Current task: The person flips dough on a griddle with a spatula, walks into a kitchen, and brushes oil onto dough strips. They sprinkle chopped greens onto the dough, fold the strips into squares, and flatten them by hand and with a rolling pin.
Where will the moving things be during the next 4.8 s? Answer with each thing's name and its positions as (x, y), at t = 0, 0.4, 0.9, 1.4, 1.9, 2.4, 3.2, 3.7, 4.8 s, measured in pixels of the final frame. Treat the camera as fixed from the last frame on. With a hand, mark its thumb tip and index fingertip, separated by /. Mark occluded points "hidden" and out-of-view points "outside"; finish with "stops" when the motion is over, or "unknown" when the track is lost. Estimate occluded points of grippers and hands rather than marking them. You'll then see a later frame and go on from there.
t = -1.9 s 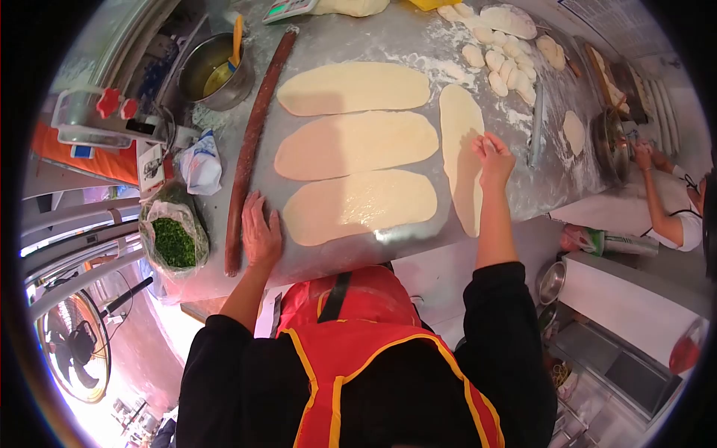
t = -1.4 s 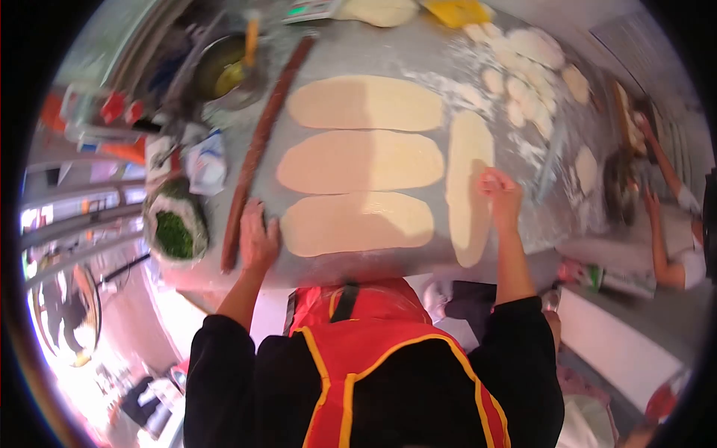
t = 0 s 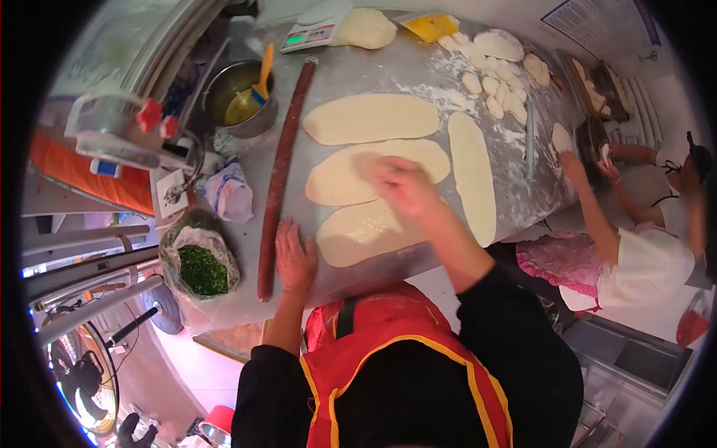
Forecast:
handful of chopped greens: hidden hidden hidden hidden hidden hidden (196, 253) (218, 259) (365, 150)
right hand: (379, 171)/(373, 163) (487, 128)/(483, 128) (495, 200)/(490, 202) (485, 172)/(482, 171) (240, 205)/(238, 203) (198, 281)/(181, 266) (190, 268)/(187, 260) (201, 258)/(198, 260) (364, 154)/(354, 148)

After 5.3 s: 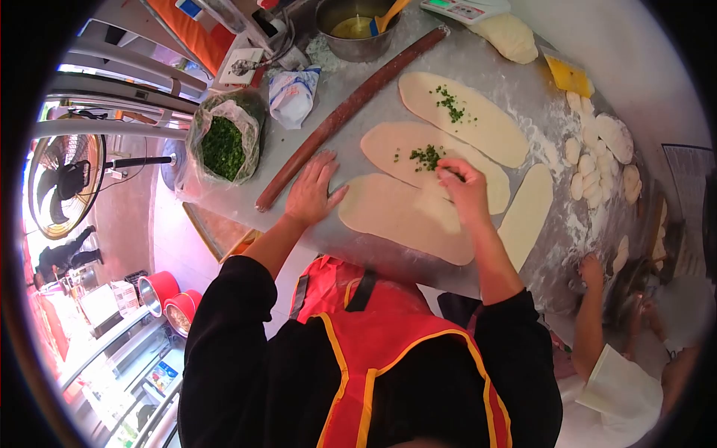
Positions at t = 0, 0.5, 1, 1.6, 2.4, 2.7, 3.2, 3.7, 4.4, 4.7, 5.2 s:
handful of chopped greens: (450, 172) (401, 211) (402, 212) (412, 216) stops
handful of chopped greens: hidden hidden hidden hidden hidden hidden hidden (228, 134) (509, 196) (540, 200) (537, 209)
right hand: (438, 176)/(436, 165) (413, 228)/(428, 201) (382, 239)/(410, 215) (388, 167)/(418, 143) (428, 121)/(453, 101) (473, 135)/(499, 125) (242, 154)/(232, 137) (214, 143)/(213, 136) (510, 192)/(507, 183) (540, 204)/(546, 194) (514, 231)/(530, 214)

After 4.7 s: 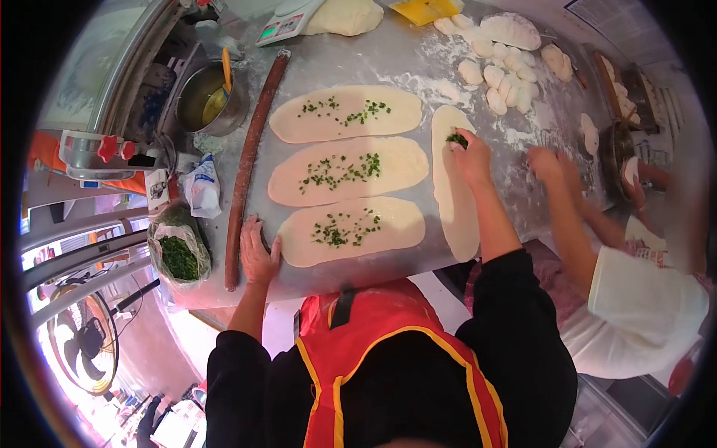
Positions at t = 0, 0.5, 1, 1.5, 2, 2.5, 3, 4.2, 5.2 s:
flat dough strip: (351, 230) (351, 230) (351, 230) (351, 230) (351, 230) (351, 230) (351, 230) (365, 226) (371, 227)
handful of chopped greens: (457, 140) (457, 151) (460, 171) stops
left hand: (276, 238)/(261, 222) (278, 239)/(261, 221) (278, 237)/(262, 221) (277, 237)/(262, 221) (277, 238)/(261, 222) (275, 240)/(258, 223) (271, 242)/(258, 228) (329, 250)/(322, 228) (350, 238)/(344, 228)
right hand: (459, 144)/(460, 131) (447, 185)/(454, 160) (458, 226)/(463, 202) (490, 173)/(490, 167) (463, 145)/(461, 143) (354, 106)/(347, 92) (338, 167)/(327, 146) (337, 262)/(333, 228) (356, 232)/(352, 222)

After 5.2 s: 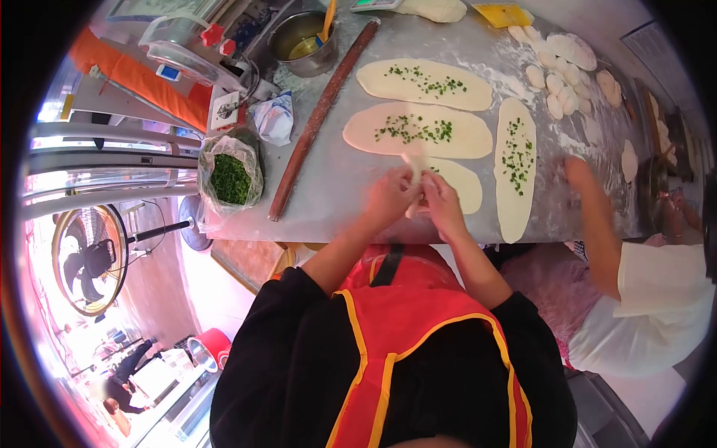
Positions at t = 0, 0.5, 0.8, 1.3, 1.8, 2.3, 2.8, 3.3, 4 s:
flat dough strip: (418, 130) (418, 130) (418, 130) (418, 130) (418, 130) (418, 133) (435, 132) (435, 135) (446, 134)
left hand: (419, 185)/(413, 177) (435, 197)/(438, 171) (417, 210)/(421, 196) (430, 204)/(434, 199) (423, 189)/(430, 177) (349, 130)/(337, 126) (414, 121)/(404, 119) (393, 131)/(380, 130) (435, 131)/(432, 116)
right hand: (424, 182)/(420, 175) (459, 192)/(464, 171) (439, 194)/(445, 167) (483, 202)/(491, 187) (461, 192)/(466, 190) (427, 200)/(447, 170) (424, 164)/(430, 137) (403, 145)/(410, 119) (450, 132)/(454, 117)

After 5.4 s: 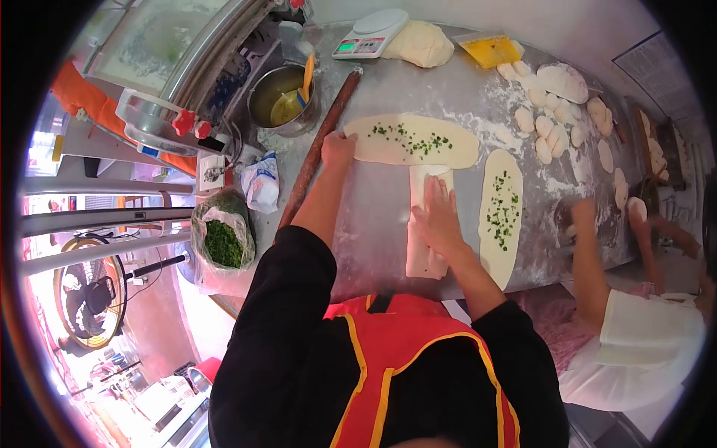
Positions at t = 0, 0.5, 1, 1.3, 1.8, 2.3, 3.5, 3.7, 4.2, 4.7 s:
flat dough strip: (411, 140) (425, 141) (426, 140) (435, 137) (437, 141) stops
left hand: (356, 138)/(346, 140) (397, 136)/(389, 131) (390, 138)/(375, 141) (418, 135)/(415, 128) (428, 146)/(430, 129) (441, 151)/(447, 138) (487, 172)/(483, 161) (488, 173)/(483, 162) unknown
right hand: (414, 209)/(434, 180) (402, 167)/(414, 139) (399, 134)/(405, 120) (422, 123)/(419, 122) (451, 142)/(460, 130) (464, 140)/(470, 139) (529, 216)/(531, 205) (530, 217)/(531, 208) (527, 214)/(529, 211) (516, 239)/(517, 235)

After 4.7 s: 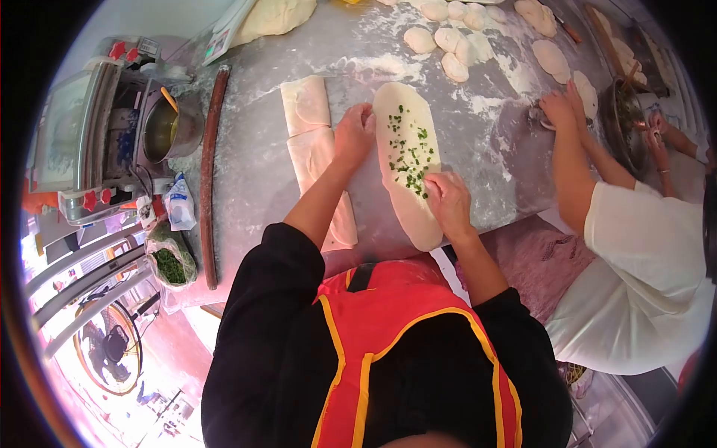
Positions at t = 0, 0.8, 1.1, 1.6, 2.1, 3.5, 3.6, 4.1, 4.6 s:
flat dough strip: (409, 164) (410, 163) (410, 161) (411, 165) (413, 179) (416, 191) (418, 196) (418, 203) (419, 202)
left hand: (372, 115)/(367, 106) (383, 100)/(375, 93) (384, 99)/(376, 94) (397, 104)/(396, 100) (394, 172)/(404, 158) (395, 168)/(395, 157) (396, 181)/(398, 171) (400, 217)/(406, 205) (411, 253)/(414, 246)
right hand: (431, 183)/(430, 179) (445, 124)/(448, 119) (456, 114)/(458, 113) (426, 112)/(423, 102) (443, 152)/(433, 136) (432, 163)/(430, 150) (436, 175)/(433, 163) (442, 208)/(432, 195) (447, 240)/(443, 235)

